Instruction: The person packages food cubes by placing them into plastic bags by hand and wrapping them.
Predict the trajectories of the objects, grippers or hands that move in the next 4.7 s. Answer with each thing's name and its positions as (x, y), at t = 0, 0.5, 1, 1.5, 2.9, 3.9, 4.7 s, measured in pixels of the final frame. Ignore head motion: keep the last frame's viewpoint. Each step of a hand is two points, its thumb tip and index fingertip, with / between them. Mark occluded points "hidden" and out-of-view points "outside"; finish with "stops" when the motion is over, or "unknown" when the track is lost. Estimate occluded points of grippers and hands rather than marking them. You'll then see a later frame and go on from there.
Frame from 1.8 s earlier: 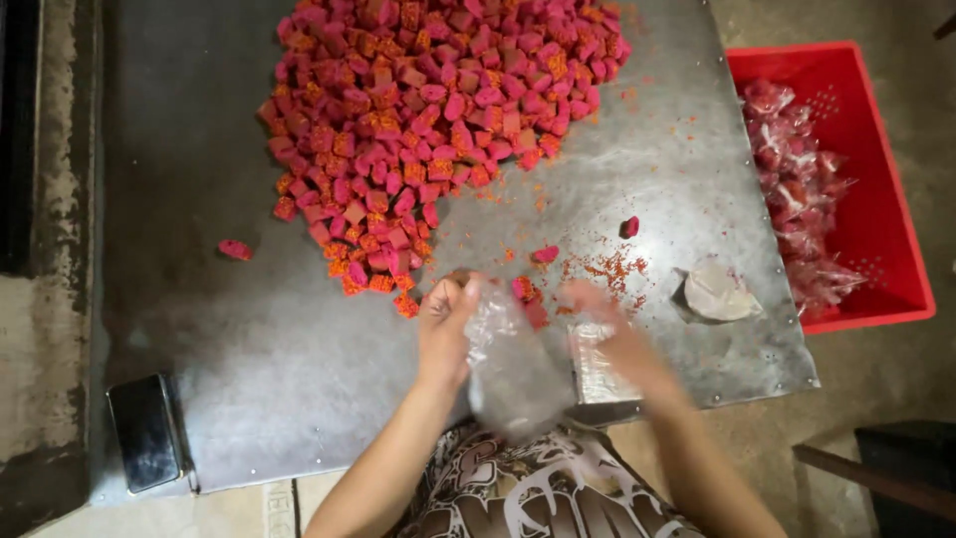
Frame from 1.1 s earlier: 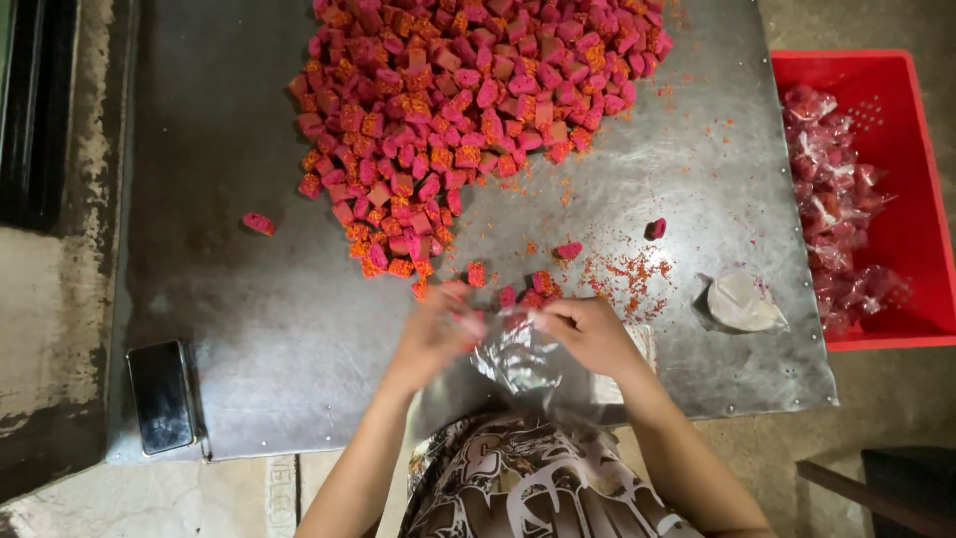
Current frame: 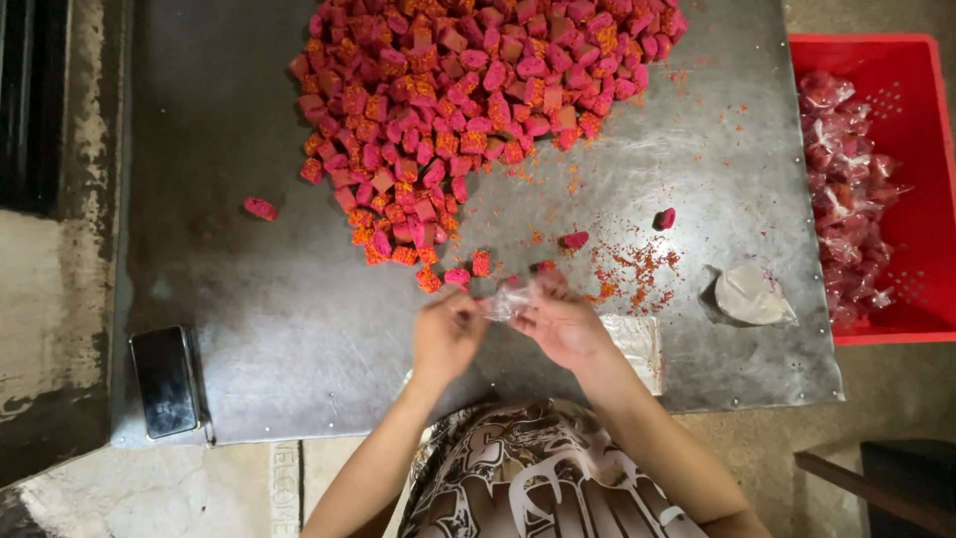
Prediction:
clear plastic bag: (505, 305) (500, 287) (460, 325) (480, 328) (486, 288) (488, 311) (500, 281)
handful of pink food cubes: (535, 276) (535, 276) (535, 276) (522, 281) (481, 284) (477, 308) (498, 265)
left hand: (485, 316)/(473, 319) (475, 324)/(483, 298) (449, 341)/(452, 307) (456, 339)/(468, 293) (465, 322)/(473, 265) (473, 333)/(459, 325) (490, 318)/(496, 323)
right hand: (527, 299)/(527, 305) (522, 299)/(525, 251) (492, 360)/(489, 337) (534, 298)/(521, 269) (517, 302)/(524, 293) (515, 322)/(537, 321) (540, 305)/(526, 301)

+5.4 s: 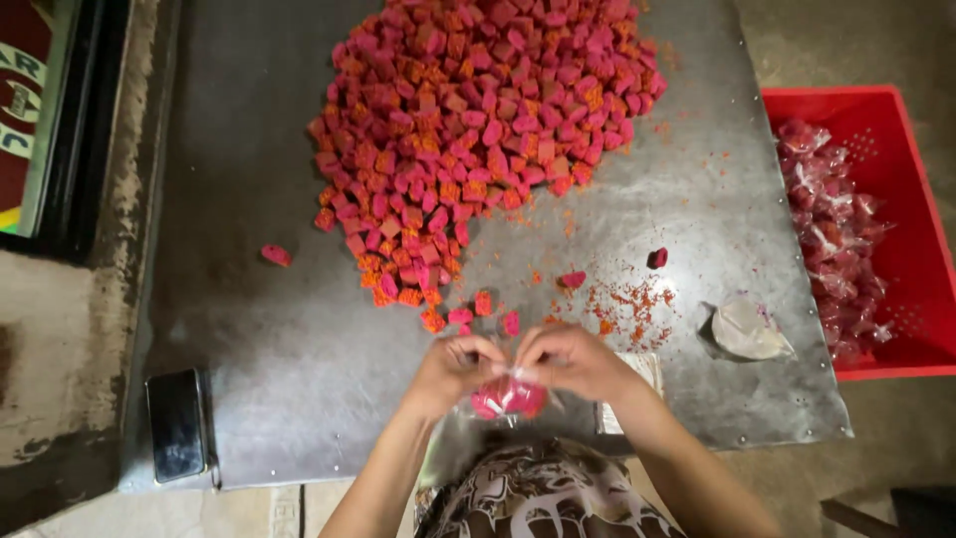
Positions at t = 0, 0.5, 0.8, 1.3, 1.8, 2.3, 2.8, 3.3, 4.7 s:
clear plastic bag: (509, 393) (503, 368) (509, 384) (625, 325) hidden hidden hidden hidden hidden
clear plastic bag: hidden hidden hidden hidden (510, 407) (509, 389) (513, 370) (517, 383) (504, 358)
handful of pink food cubes: (509, 399) (511, 400) (511, 401) (627, 329) hidden hidden hidden hidden hidden
left hand: (494, 372)/(500, 366) (498, 358)/(509, 338) (520, 378)/(520, 363) (528, 388)/(518, 376) (496, 350)/(473, 356) (485, 339)/(480, 340) (499, 366)/(491, 367) (500, 367)/(491, 369) (478, 371)/(479, 373)
right hand: (524, 375)/(519, 375) (508, 341)/(502, 344) (512, 355)/(520, 354) (647, 312)/(630, 322) (512, 388)/(520, 370) (523, 342)/(519, 356) (532, 342)/(543, 354) (526, 347)/(539, 360) (506, 373)/(519, 362)

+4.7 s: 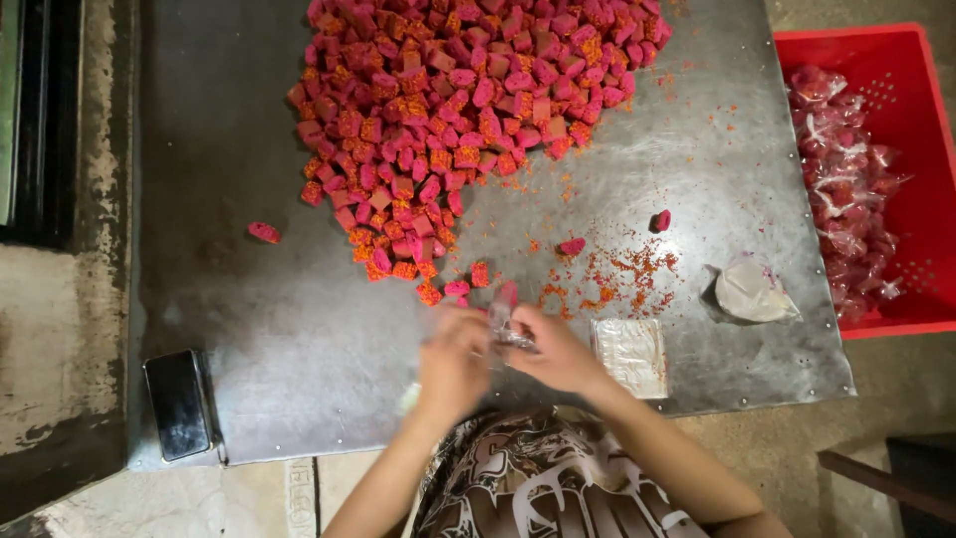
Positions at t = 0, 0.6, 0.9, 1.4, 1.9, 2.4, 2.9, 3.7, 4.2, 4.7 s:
clear plastic bag: (508, 332) (459, 347) (393, 333) (404, 316) (407, 306) (399, 300) (441, 264) (457, 311) (443, 263) (429, 285)
handful of pink food cubes: (478, 287) (478, 287) (478, 287) (486, 285) (478, 288) (499, 269) (518, 343) (506, 353) (493, 289) (490, 347)
left hand: (480, 346)/(482, 349) (483, 399)/(499, 361) (381, 362)/(382, 323) (405, 355)/(410, 316) (411, 349)/(418, 308) (405, 334)/(407, 294) (487, 353)/(509, 295) (481, 340)/(480, 313) (478, 329)/(493, 323) (468, 312)/(469, 321)
right hand: (510, 346)/(523, 336) (487, 421)/(480, 400) (479, 324)/(484, 293) (478, 284)/(501, 244) (470, 315)/(447, 279) (492, 279)/(480, 247) (526, 303)/(501, 336) (511, 308)/(518, 303) (523, 316)/(511, 318) (516, 311)/(505, 315)

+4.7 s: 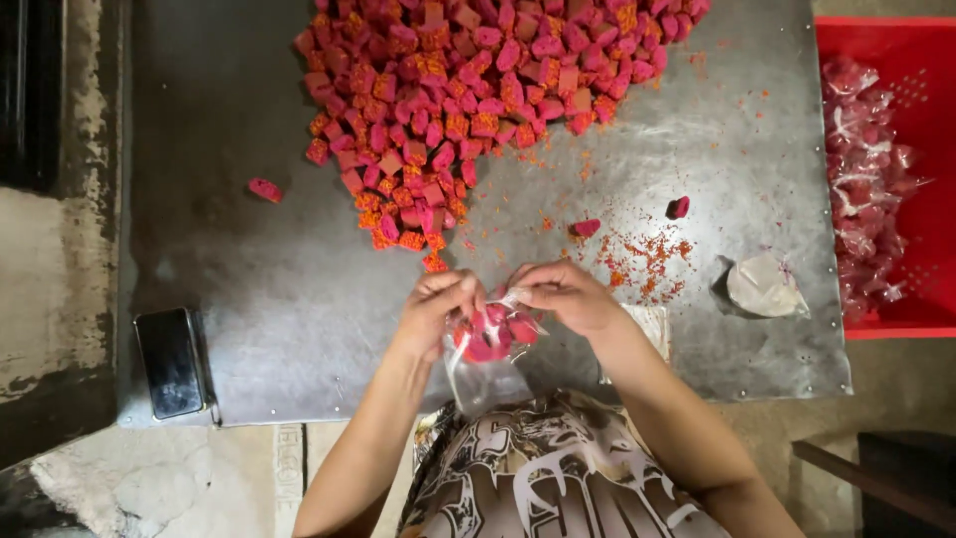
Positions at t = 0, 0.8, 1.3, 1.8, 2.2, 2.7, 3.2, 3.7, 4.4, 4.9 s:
clear plastic bag: (491, 332) (499, 321) (542, 360) (869, 67) stops
clear plastic bag: hidden hidden hidden hidden (509, 341) (542, 327) (537, 337) (536, 335) (504, 299) (458, 347)
handful of pink food cubes: (491, 335) (517, 351) (529, 358) (868, 127) hidden hidden hidden hidden hidden hidden
left hand: (472, 298)/(473, 307) (496, 315)/(500, 302) (524, 336)/(530, 329) (494, 310)/(460, 314) (491, 290)/(485, 287) (506, 316)/(505, 311) (503, 308)/(493, 317) (502, 317)/(507, 323) (476, 337)/(484, 335) (444, 357)/(449, 344)
right hand: (523, 300)/(511, 303) (503, 309)/(504, 308) (533, 313)/(523, 309) (677, 271)/(676, 222) (511, 290)/(516, 291) (543, 277)/(551, 275) (531, 290)/(543, 289) (547, 274)/(558, 262) (506, 298)/(511, 272) (458, 376)/(440, 358)

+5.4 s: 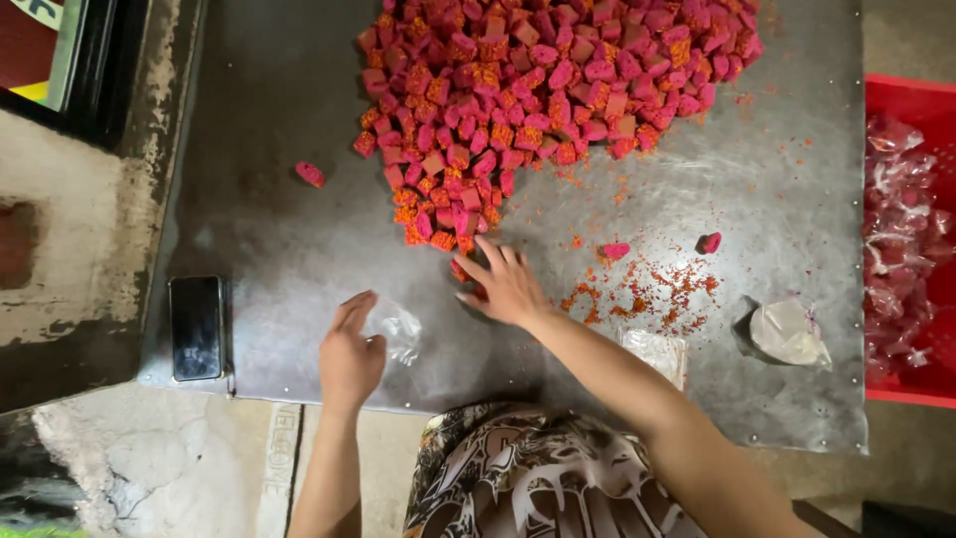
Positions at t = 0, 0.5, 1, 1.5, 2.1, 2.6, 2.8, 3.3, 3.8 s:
clear plastic bag: (397, 332) (415, 328) (460, 328) (503, 346) (544, 316) (527, 312) (545, 318) (546, 354) (570, 356)
handful of pink food cubes: (465, 266) (506, 275) (513, 277) (556, 293) (551, 309) (529, 330) (551, 319) (548, 363) (566, 348)
left hand: (370, 338)/(373, 297) (392, 338)/(399, 295) (434, 334)/(447, 294) (484, 349)/(499, 310) (526, 333)/(554, 289) (502, 319)/(512, 276) (512, 327)/(527, 314) (529, 357)/(528, 340) (534, 365)/(553, 350)
right hand: (463, 296)/(460, 254) (503, 299)/(502, 268) (515, 282)/(517, 259) (541, 262)/(537, 249) (581, 303)/(556, 300) (548, 326)/(546, 323) (561, 320)/(556, 316) (560, 347)/(586, 348) (585, 348)/(571, 353)

